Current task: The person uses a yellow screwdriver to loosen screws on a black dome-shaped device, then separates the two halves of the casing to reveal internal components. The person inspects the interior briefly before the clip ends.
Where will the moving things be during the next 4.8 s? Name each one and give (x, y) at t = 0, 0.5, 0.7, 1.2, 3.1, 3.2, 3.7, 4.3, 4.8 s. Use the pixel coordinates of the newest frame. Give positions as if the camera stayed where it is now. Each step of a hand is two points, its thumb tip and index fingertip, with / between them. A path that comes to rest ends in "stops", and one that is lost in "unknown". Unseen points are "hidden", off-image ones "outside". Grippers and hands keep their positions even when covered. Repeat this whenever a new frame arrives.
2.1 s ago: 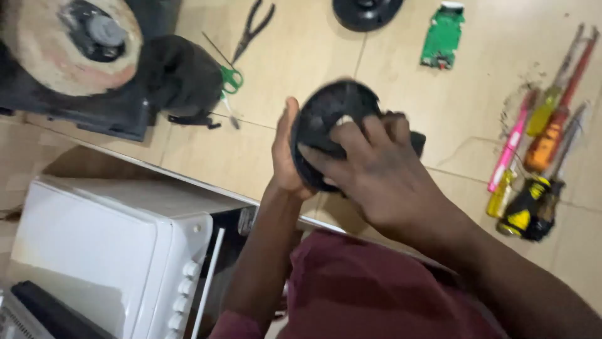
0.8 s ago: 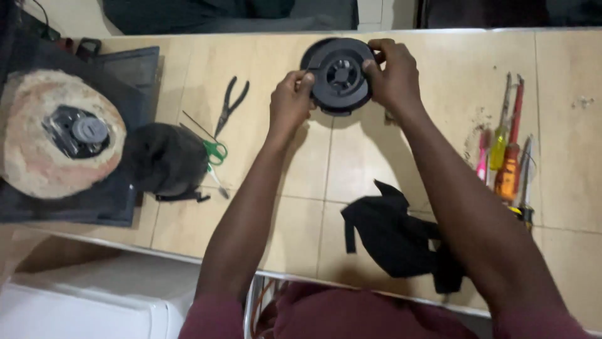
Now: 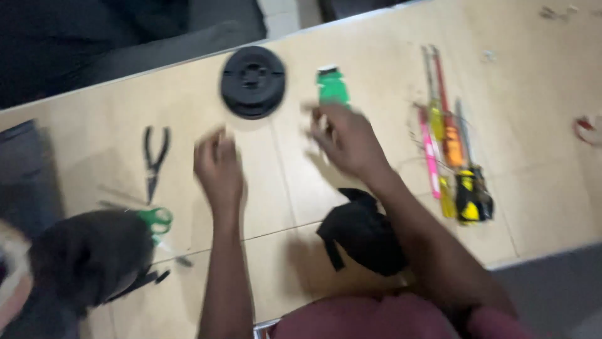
loose black cloth: (362, 234) (386, 243) (388, 255) (339, 201) hidden hidden hidden (590, 192) (590, 192)
black dome-shaped device with fabric cover: (92, 256) (92, 256) (92, 256) (92, 256) (92, 256) (92, 256) (85, 253) (381, 200) (362, 184)
left hand: (226, 138)/(224, 129) (384, 265)/(381, 221) (390, 273)/(390, 254) (268, 285)/(275, 270) outside outside (108, 279)/(33, 262) (387, 273)/(367, 177) (378, 242)/(348, 167)
right hand: (310, 127)/(313, 122) (412, 282)/(397, 250) outside/(420, 268) (338, 219)/(323, 209) (323, 267)/(307, 230) (282, 264)/(270, 226) (151, 273)/(118, 233) (401, 240)/(426, 174) (526, 179)/(533, 176)

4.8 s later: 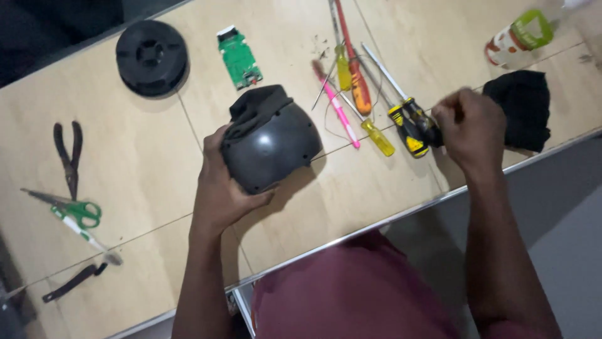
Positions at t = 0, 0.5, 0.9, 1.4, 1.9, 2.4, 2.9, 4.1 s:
black dome-shaped device with fabric cover: (269, 141) (266, 140) (268, 134) (259, 136) (250, 160) (254, 159) (260, 156) (267, 217)
long yellow screwdriver: (373, 132) (373, 132) (371, 132) (502, 162) (408, 173) (396, 164) (313, 134) (343, 175)
left hand: (276, 192)/(229, 122) (280, 189)/(228, 121) (274, 188)/(221, 122) (282, 205)/(211, 129) (270, 205)/(211, 162) (281, 194)/(229, 151) (289, 184)/(238, 138) (224, 244)/(197, 174)
right hand: (433, 110)/(440, 106) (428, 132)/(430, 109) (367, 155)/(381, 136) (436, 155)/(444, 136) (444, 167)/(431, 167) (413, 161)/(420, 153) (292, 145)/(294, 109) (346, 186)/(353, 172)

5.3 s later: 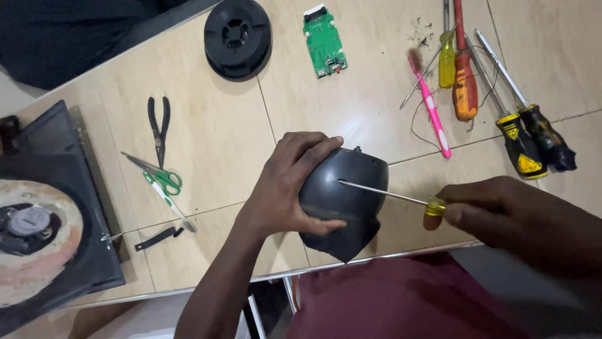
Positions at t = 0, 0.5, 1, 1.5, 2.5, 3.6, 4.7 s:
long yellow screwdriver: (433, 205) (447, 189) (447, 179) (445, 173) (444, 172) (421, 163) (407, 163)
left hand: (345, 223)/(340, 142) (349, 222)/(340, 135) (351, 220)/(337, 132) (349, 218)/(331, 134) (343, 219)/(328, 137) (336, 209)/(322, 133) (331, 208)/(317, 131)
right hand: (445, 208)/(434, 234) (469, 180)/(463, 215) (454, 187)/(449, 186) (444, 173)/(481, 193) (443, 183)/(459, 183) (412, 178)/(437, 145) (406, 157)/(437, 161)

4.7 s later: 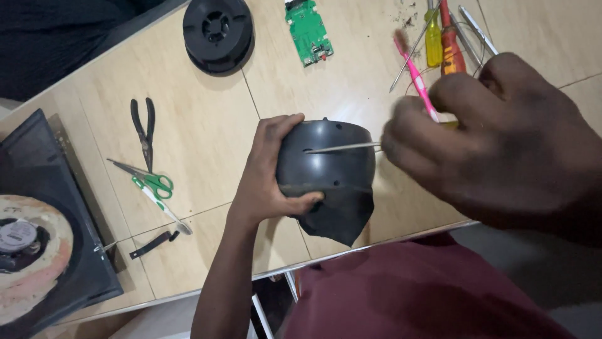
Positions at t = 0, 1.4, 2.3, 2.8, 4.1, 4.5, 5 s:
black dome-shaped device with fabric cover: (328, 175) (302, 187) (311, 197) (338, 202) (340, 192) (343, 198) (338, 195)
long yellow screwdriver: (395, 141) (429, 179) (410, 176) (411, 182) (421, 151) (417, 152) (421, 141)
left hand: (322, 197)/(302, 119) (293, 249)/(264, 133) (324, 223)/(260, 141) (355, 223)/(331, 148) (339, 222)/(325, 144) (342, 220)/(327, 141) (357, 236)/(337, 139)
right hand: (393, 135)/(425, 136) (437, 193)/(428, 167) (425, 188)/(404, 157) (419, 193)/(427, 190) (411, 169)/(433, 152) (431, 160)/(431, 144) (420, 155)/(433, 141)

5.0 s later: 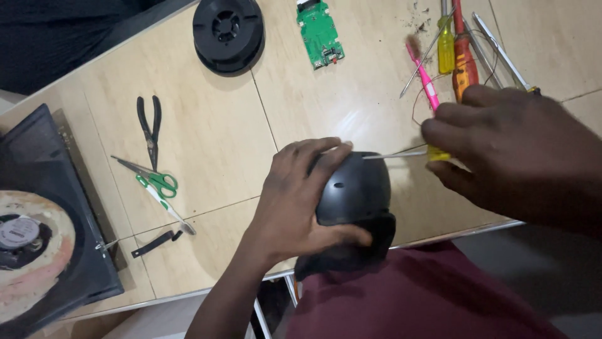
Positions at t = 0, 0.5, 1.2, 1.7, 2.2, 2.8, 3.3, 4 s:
black dome-shaped device with fabric cover: (352, 205) (346, 213) (355, 209) (357, 213) (361, 213) (363, 214) (353, 221) (359, 219)
long yellow screwdriver: (435, 153) (426, 165) (418, 159) (424, 152) (427, 162) (424, 151) (412, 161) (425, 159)
left hand: (370, 248)/(351, 149) (368, 213)/(357, 159) (375, 217)/(341, 130) (376, 216)/(343, 130) (389, 230)/(350, 139) (388, 218)/(352, 130) (384, 166)/(382, 160) (388, 166)/(386, 158)
right hand: (434, 166)/(447, 153) (436, 173)/(440, 175) (423, 166)/(443, 164) (418, 173)/(444, 145) (439, 145)/(458, 181) (424, 161)/(451, 154) (428, 156)/(432, 155) (443, 172)/(453, 145)

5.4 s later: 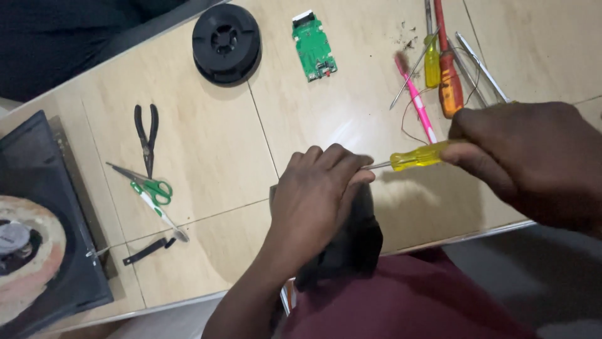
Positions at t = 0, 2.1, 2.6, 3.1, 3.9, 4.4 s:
black dome-shaped device with fabric cover: (346, 226) (304, 229) (320, 199) (339, 201) (340, 197) (340, 187)
long yellow screwdriver: (406, 159) hidden (438, 213) (432, 218) (424, 218) (409, 222)
left hand: (367, 172)/(366, 167) (296, 295)/(266, 188) (341, 227)/(298, 138) (378, 214)/(335, 139) (379, 201)/(349, 146) (361, 203)/(349, 144)

